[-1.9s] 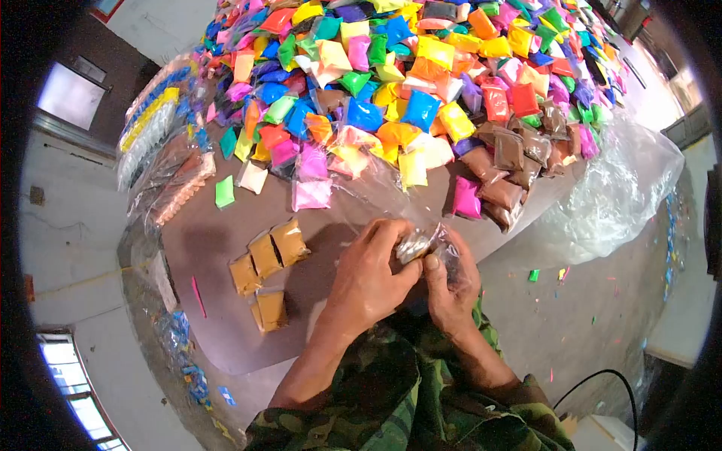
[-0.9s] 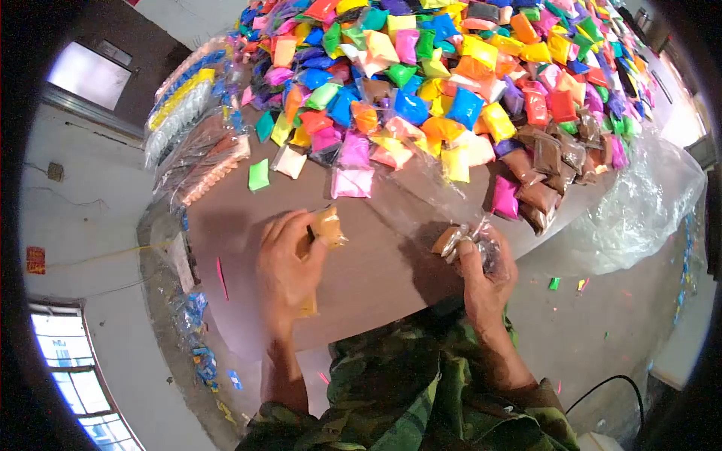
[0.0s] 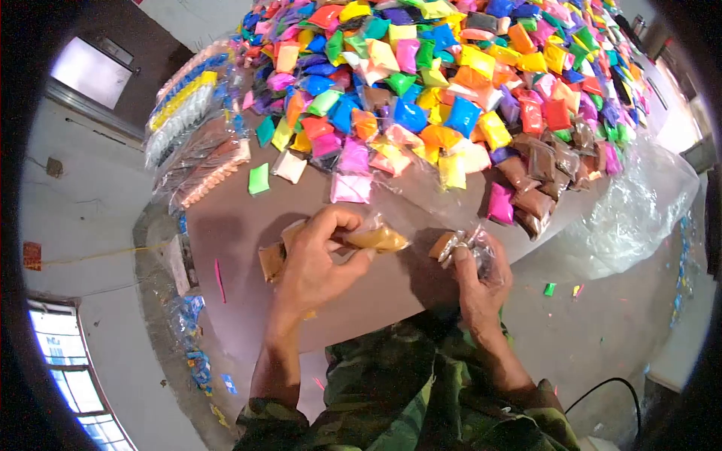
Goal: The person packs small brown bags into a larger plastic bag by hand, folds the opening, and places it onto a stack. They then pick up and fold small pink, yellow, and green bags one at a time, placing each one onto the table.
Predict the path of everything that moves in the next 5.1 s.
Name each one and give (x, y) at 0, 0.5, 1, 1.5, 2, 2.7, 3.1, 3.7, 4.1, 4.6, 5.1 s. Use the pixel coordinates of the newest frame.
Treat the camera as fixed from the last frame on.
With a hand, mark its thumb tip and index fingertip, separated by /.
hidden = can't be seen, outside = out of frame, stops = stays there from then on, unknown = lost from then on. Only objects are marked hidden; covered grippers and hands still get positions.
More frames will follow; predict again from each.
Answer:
small brown packets: (377, 237) (426, 217) (413, 232) (433, 237) (403, 210) (404, 211) (404, 217) (429, 232) (433, 235) (432, 237) (422, 232)
left hand: (369, 251)/(360, 226) (421, 234)/(409, 211) (407, 245)/(396, 226) (429, 250)/(424, 223) (388, 214)/(383, 201) (374, 206)/(371, 190) (378, 218)/(367, 203) (418, 253)/(413, 210) (431, 260)/(417, 225) (432, 255)/(426, 213) (294, 273)/(283, 253)

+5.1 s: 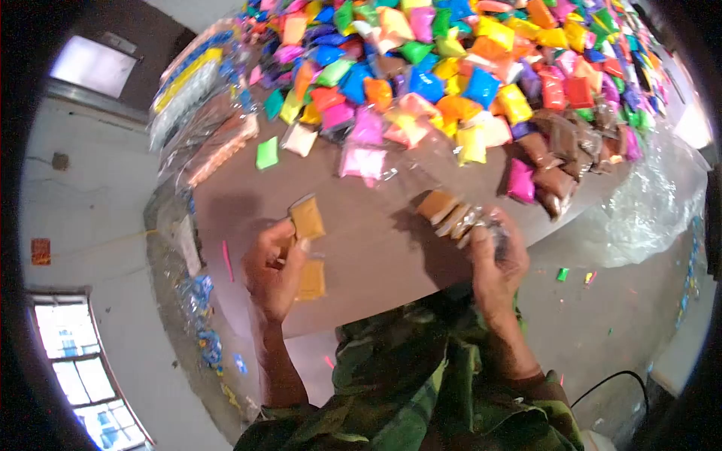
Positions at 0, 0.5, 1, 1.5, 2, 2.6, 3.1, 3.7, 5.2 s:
small brown packets: (310, 280) (317, 277) (338, 274) (353, 279) (420, 172) (437, 185) (444, 190) (422, 192) (424, 191)
small brown packets: (307, 218) (307, 218) (307, 218) (307, 218) (307, 218) (307, 218) (307, 218) (307, 220) (317, 232)
left hand: (303, 251)/(292, 229) (308, 283)/(287, 264) (338, 285)/(320, 258) (353, 291)/(335, 262) (421, 186)/(403, 159) (430, 200)/(422, 180) (442, 196)/(431, 182) (294, 212)/(282, 193) (317, 236)/(306, 214)

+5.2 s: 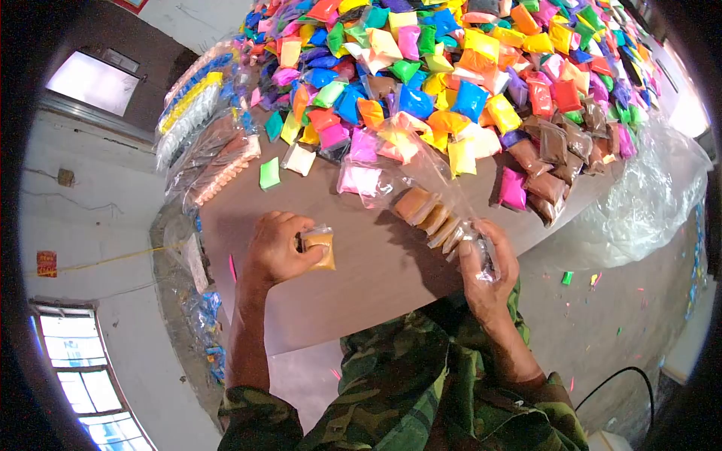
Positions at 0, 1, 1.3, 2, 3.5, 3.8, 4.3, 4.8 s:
long clear plastic bag: (426, 203) (432, 203) (434, 208) (438, 214) (434, 213) stops
small brown packets: (318, 247) (397, 173) (407, 184) (412, 192) (401, 193) stops
small brown packets: (288, 255) (288, 255) (288, 255) (288, 255) (297, 269) (310, 256) (390, 177) (383, 182)
left hand: (318, 251)/(307, 231) (407, 186)/(389, 151) (409, 202)/(402, 172) (417, 182)/(413, 162) (286, 266)/(281, 255) (298, 252)/(292, 236) (389, 189)/(377, 168) (378, 200)/(362, 181)
right hand: (464, 244)/(476, 226) (463, 245)/(476, 229) (469, 243)/(476, 228) (487, 243)/(477, 228) (495, 250)/(479, 230) stops

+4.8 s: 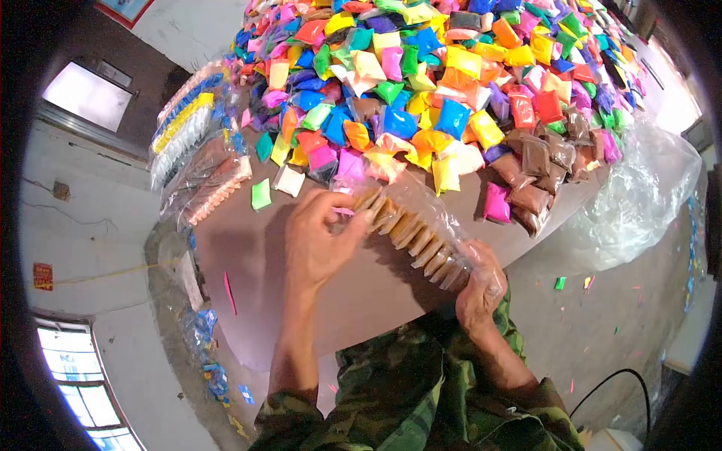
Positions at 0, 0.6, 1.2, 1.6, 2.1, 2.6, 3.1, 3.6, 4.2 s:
long clear plastic bag: (417, 229) (389, 251) (316, 299) (309, 297) (305, 294) (305, 296) (302, 299) (308, 296) (308, 293)
small brown packets: (368, 204) (333, 249) (281, 322) (275, 317) (268, 309) (268, 311) hidden hidden (264, 308)
left hand: (365, 220)/(349, 202) (296, 227)/(292, 224) (260, 314)/(244, 296) (244, 301)/(242, 292) (230, 285)/(238, 281) (234, 295)/(238, 284) (305, 333)/(279, 307) (342, 329)/(313, 284) (350, 319)/(332, 285)
right hand: (479, 266)/(459, 248) (490, 241)/(455, 246) (375, 240)/(369, 237) (374, 232)/(368, 234) (365, 273)/(366, 248) (367, 309)/(363, 256) (365, 328)/(358, 260) (385, 306)/(368, 250) (381, 304)/(363, 254)

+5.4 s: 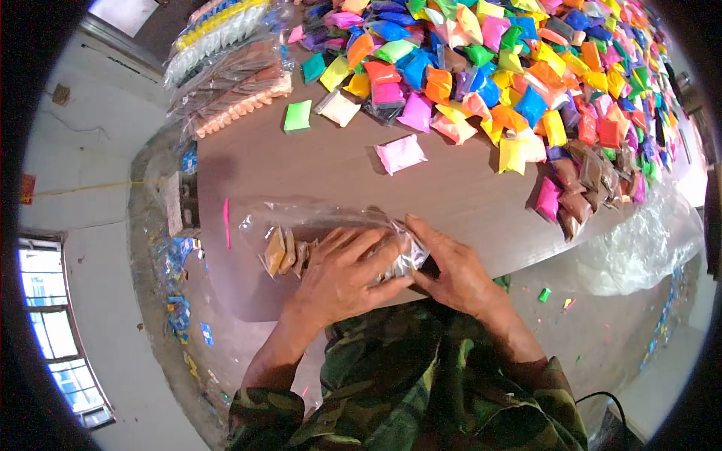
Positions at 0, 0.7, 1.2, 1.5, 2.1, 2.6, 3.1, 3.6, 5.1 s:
left hand: (400, 281)/(400, 244) (371, 271)/(378, 245) (392, 280)/(398, 243) (398, 278)/(387, 230) (403, 281)/(402, 241) (384, 273)/(386, 250) (375, 272)/(379, 250) (374, 288)/(364, 251) (276, 268)/(273, 242)
right hand: (410, 273)/(411, 218) (411, 275)/(413, 220) (408, 274)/(409, 227) (411, 277)/(409, 228) (414, 274)/(411, 229) (415, 272)/(413, 234) (412, 270)/(410, 237) (411, 278)/(407, 232) (394, 284)/(395, 235)

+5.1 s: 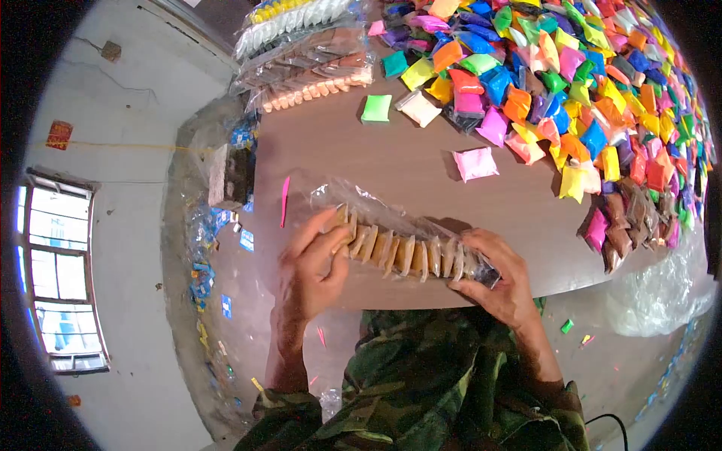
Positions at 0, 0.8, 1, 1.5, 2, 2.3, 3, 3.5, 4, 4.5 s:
long clear plastic bag: (397, 239) (398, 238) (390, 235) (400, 238) (395, 239) (389, 238) (385, 230) (397, 235) stops
small brown packets: (343, 225) (343, 237) (336, 236) (347, 240) (336, 245) (336, 243) (338, 232) (354, 246) hidden hidden
left hand: (340, 253)/(343, 227) (333, 264)/(329, 244) (307, 239)/(286, 204) (350, 216)/(356, 206) (329, 230)/(323, 192) (320, 236)/(306, 178) (340, 263)/(339, 222) (346, 255)/(343, 238) (349, 252)/(345, 219) (383, 259)/(383, 233)
right hand: (454, 287)/(465, 240) (455, 281)/(467, 238) (455, 279)/(467, 239) (459, 274)/(468, 241) (457, 270)/(462, 242) (458, 270)/(463, 244) (466, 253)/(465, 236) (468, 240)/(472, 222) (418, 280)/(417, 253) (422, 261)/(423, 236)

